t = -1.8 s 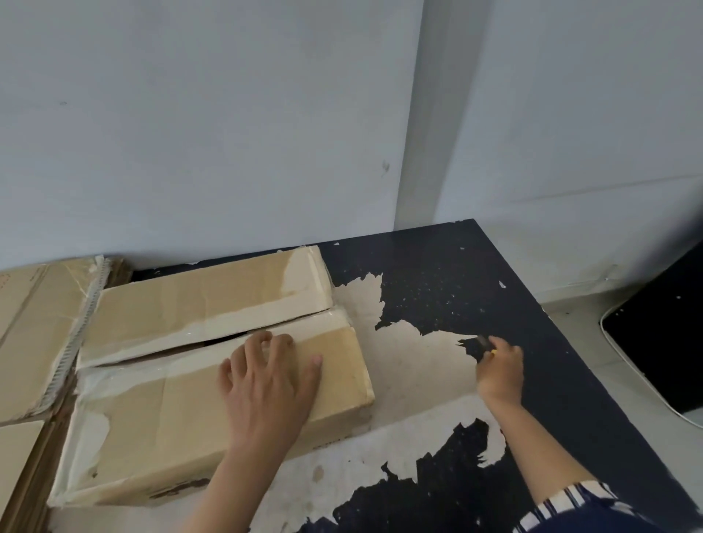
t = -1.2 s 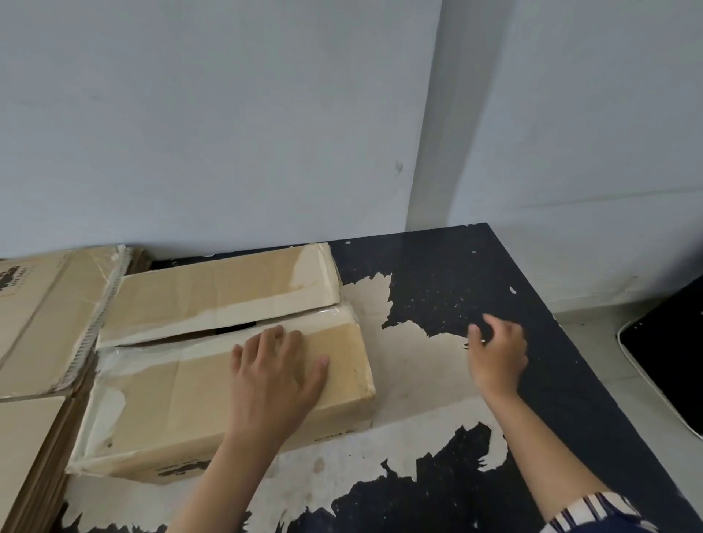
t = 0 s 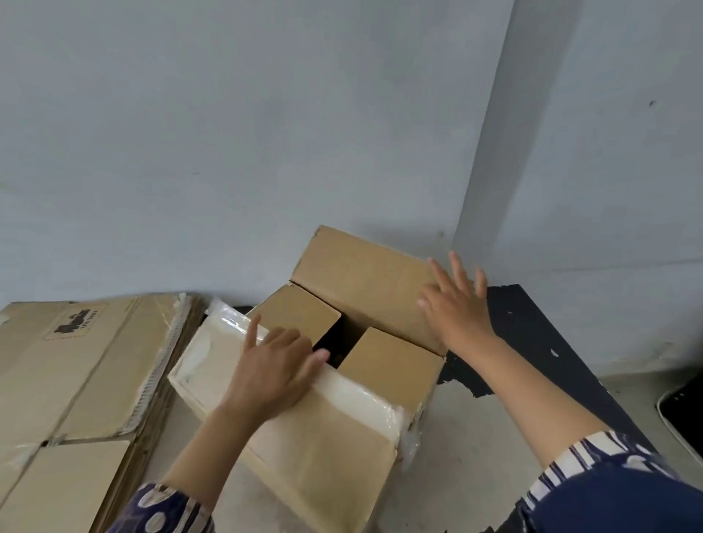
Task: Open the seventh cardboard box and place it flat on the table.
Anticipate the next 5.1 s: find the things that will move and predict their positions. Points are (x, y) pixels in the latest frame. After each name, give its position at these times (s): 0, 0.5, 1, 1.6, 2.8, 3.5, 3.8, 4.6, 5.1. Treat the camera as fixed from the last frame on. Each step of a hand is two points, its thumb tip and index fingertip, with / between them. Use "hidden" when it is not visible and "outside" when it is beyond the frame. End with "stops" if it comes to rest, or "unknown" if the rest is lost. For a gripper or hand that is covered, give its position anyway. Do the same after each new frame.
brown PICO cardboard box: (327, 374) (293, 426) (292, 410) (309, 420) (298, 436) (316, 425) (310, 427) (301, 442) (293, 411)
left hand: (324, 343)/(304, 362) (228, 429)/(231, 376) (245, 398)/(244, 354) (228, 350)/(209, 327) (157, 363)/(94, 306) (198, 313)/(203, 293) (229, 363)/(229, 399) (205, 305)/(238, 311) (231, 375)/(171, 330)
right hand: (423, 297)/(424, 296) (378, 328)/(397, 315) (320, 374)/(323, 357) (372, 454)/(386, 394) (113, 516)/(184, 379) (421, 302)/(392, 263) (371, 302)/(369, 257) (250, 356)/(308, 270) (292, 250)/(329, 233)

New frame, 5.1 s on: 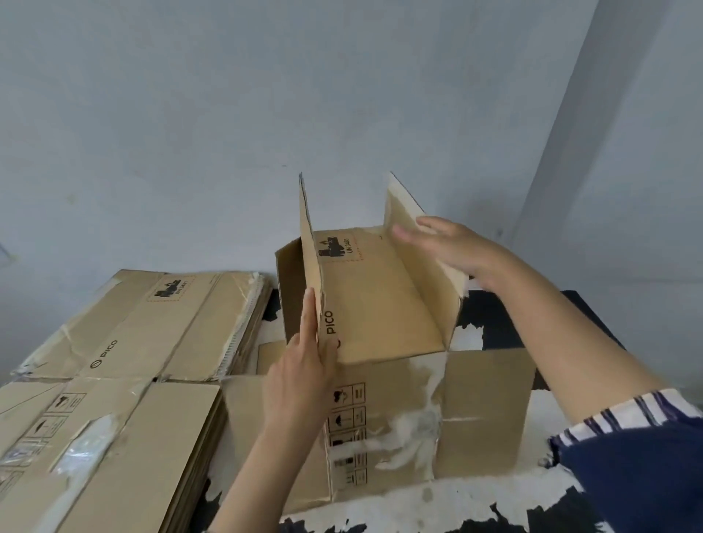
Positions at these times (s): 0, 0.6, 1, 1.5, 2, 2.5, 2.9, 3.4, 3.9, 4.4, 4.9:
brown PICO cardboard box: (379, 357) (371, 388) (365, 406) (365, 406) (363, 412) (365, 404) (294, 370) (115, 378) (114, 384) (91, 382) (110, 386)
left hand: (330, 322)/(292, 279) (299, 357)/(281, 343) (305, 396)/(282, 382) (335, 421)/(312, 393) (321, 426)/(276, 400) (295, 395)/(265, 363) (206, 354)/(174, 314) (44, 362)/(24, 325) (45, 380)/(31, 355) (58, 398)/(70, 362) (49, 387)/(10, 368)
right hand: (389, 223)/(409, 216) (455, 345)/(468, 319) (434, 397)/(458, 369) (418, 421)/(447, 394) (429, 427)/(466, 404) (441, 400)/(467, 369) (386, 362)/(417, 326) (200, 374)/(239, 339) (178, 386)/(216, 363) (97, 396)/(159, 362) (168, 388)/(221, 368)

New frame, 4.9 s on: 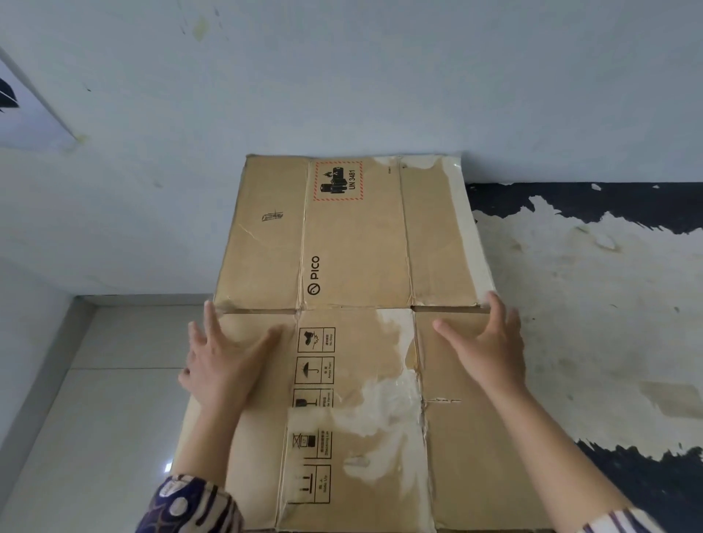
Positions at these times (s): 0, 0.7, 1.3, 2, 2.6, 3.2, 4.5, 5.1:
brown PICO cardboard box: (356, 319) (348, 317) (351, 319) (336, 344) outside outside (148, 394) (159, 379)
stack of flattened cardboard boxes: hidden (352, 328) (354, 327) (344, 327) (125, 366) outside (158, 396) (162, 382)
left hand: (280, 323)/(209, 299) (268, 331)/(218, 295) (260, 346)/(212, 276) (223, 371)/(159, 294) outside outside (117, 400)/(103, 380) (131, 381)/(111, 365)
right hand: (435, 319)/(483, 292) (441, 337)/(477, 286) (444, 331)/(495, 270) (452, 353)/(506, 267) (137, 426)/(251, 313) (11, 428)/(102, 342) (192, 398)/(217, 378) (201, 380)/(227, 364)

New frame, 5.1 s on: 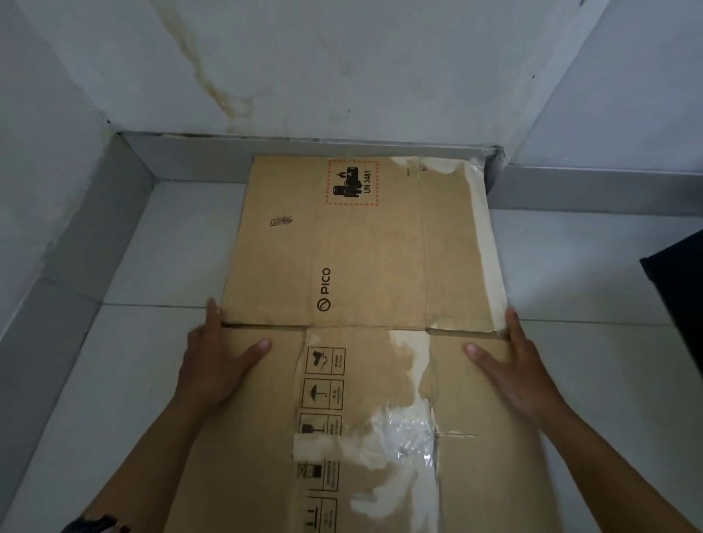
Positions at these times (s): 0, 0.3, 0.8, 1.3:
left hand: (280, 335)/(215, 292) (352, 344)/(328, 285) (352, 381)/(341, 329) outside/(334, 446)
right hand: (465, 343)/(509, 306) (385, 334)/(407, 280) (398, 390)/(402, 333) outside/(405, 453)

